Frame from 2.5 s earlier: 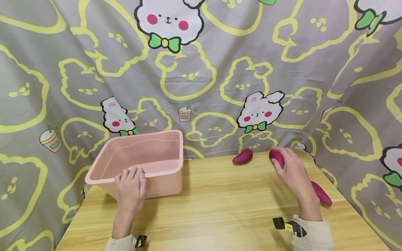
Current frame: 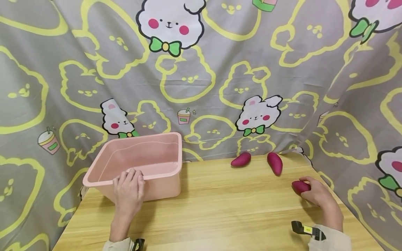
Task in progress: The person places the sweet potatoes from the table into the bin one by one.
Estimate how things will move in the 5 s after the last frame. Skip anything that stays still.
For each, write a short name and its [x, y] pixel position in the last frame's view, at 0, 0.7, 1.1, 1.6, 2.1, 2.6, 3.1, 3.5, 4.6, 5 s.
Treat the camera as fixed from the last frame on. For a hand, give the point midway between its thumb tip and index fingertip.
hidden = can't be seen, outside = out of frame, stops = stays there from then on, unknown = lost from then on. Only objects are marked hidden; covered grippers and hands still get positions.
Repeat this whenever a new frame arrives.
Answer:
long purple sweet potato: [308, 190] [300, 181] [295, 176] [288, 171] [284, 170] [278, 169] [269, 168] [262, 168] [246, 167] [241, 165]
right hand: [305, 188] [298, 178] [293, 174] [287, 171] [283, 169] [278, 169] [269, 168] [261, 168] [248, 167] [241, 163]

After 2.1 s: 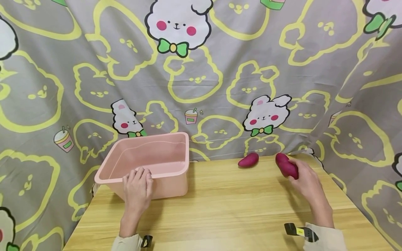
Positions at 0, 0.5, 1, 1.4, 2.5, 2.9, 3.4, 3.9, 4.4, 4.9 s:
long purple sweet potato: [292, 171] [285, 170] [276, 169] [269, 168] [254, 167] [249, 165] [243, 161] [236, 159] [232, 157] [224, 155]
right hand: [292, 170] [286, 171] [277, 169] [269, 168] [255, 167] [248, 164] [243, 161] [236, 158] [230, 156] [223, 156]

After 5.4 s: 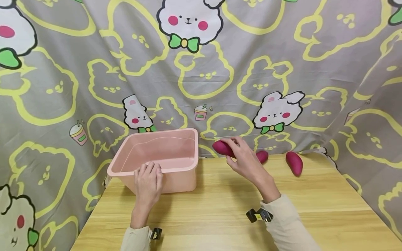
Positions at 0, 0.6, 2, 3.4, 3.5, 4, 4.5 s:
long purple sweet potato: [226, 149] [216, 149] [188, 148] [177, 160] [177, 160] hidden hidden
right hand: [225, 150] [214, 149] [188, 149] [177, 159] [176, 160] [178, 162] [181, 162]

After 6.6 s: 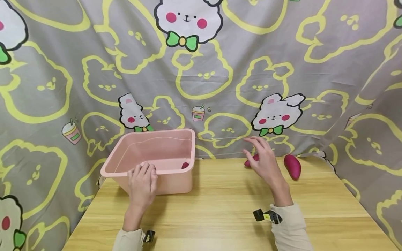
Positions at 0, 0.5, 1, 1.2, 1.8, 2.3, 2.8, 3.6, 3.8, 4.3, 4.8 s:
right hand: [246, 146] [252, 148] [254, 151] [254, 152] [254, 158] [254, 160] [254, 162] [254, 163] [254, 163] [254, 162] [255, 158]

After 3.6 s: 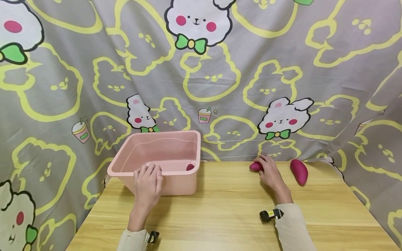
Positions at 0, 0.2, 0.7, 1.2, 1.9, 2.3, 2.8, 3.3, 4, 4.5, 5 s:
small purple sweet potato: [259, 166] [259, 166] [259, 164] [261, 161] [261, 160] [262, 159] [262, 156] [264, 154] [266, 151] [265, 149] [262, 148]
right hand: [259, 167] [259, 167] [260, 165] [261, 162] [260, 160] [261, 159] [262, 156] [264, 154] [265, 151] [264, 150] [260, 149]

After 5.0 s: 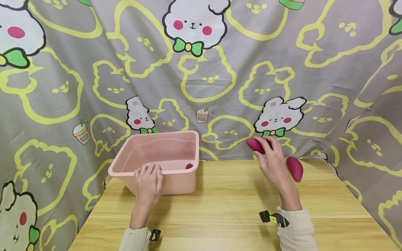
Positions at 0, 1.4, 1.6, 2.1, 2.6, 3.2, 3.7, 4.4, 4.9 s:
small purple sweet potato: [258, 145] [233, 149] [229, 151] [221, 154] [212, 154] [202, 153] [189, 154] [181, 158] [179, 159]
right hand: [256, 146] [231, 151] [226, 153] [219, 156] [210, 157] [199, 155] [186, 156] [179, 159] [178, 160]

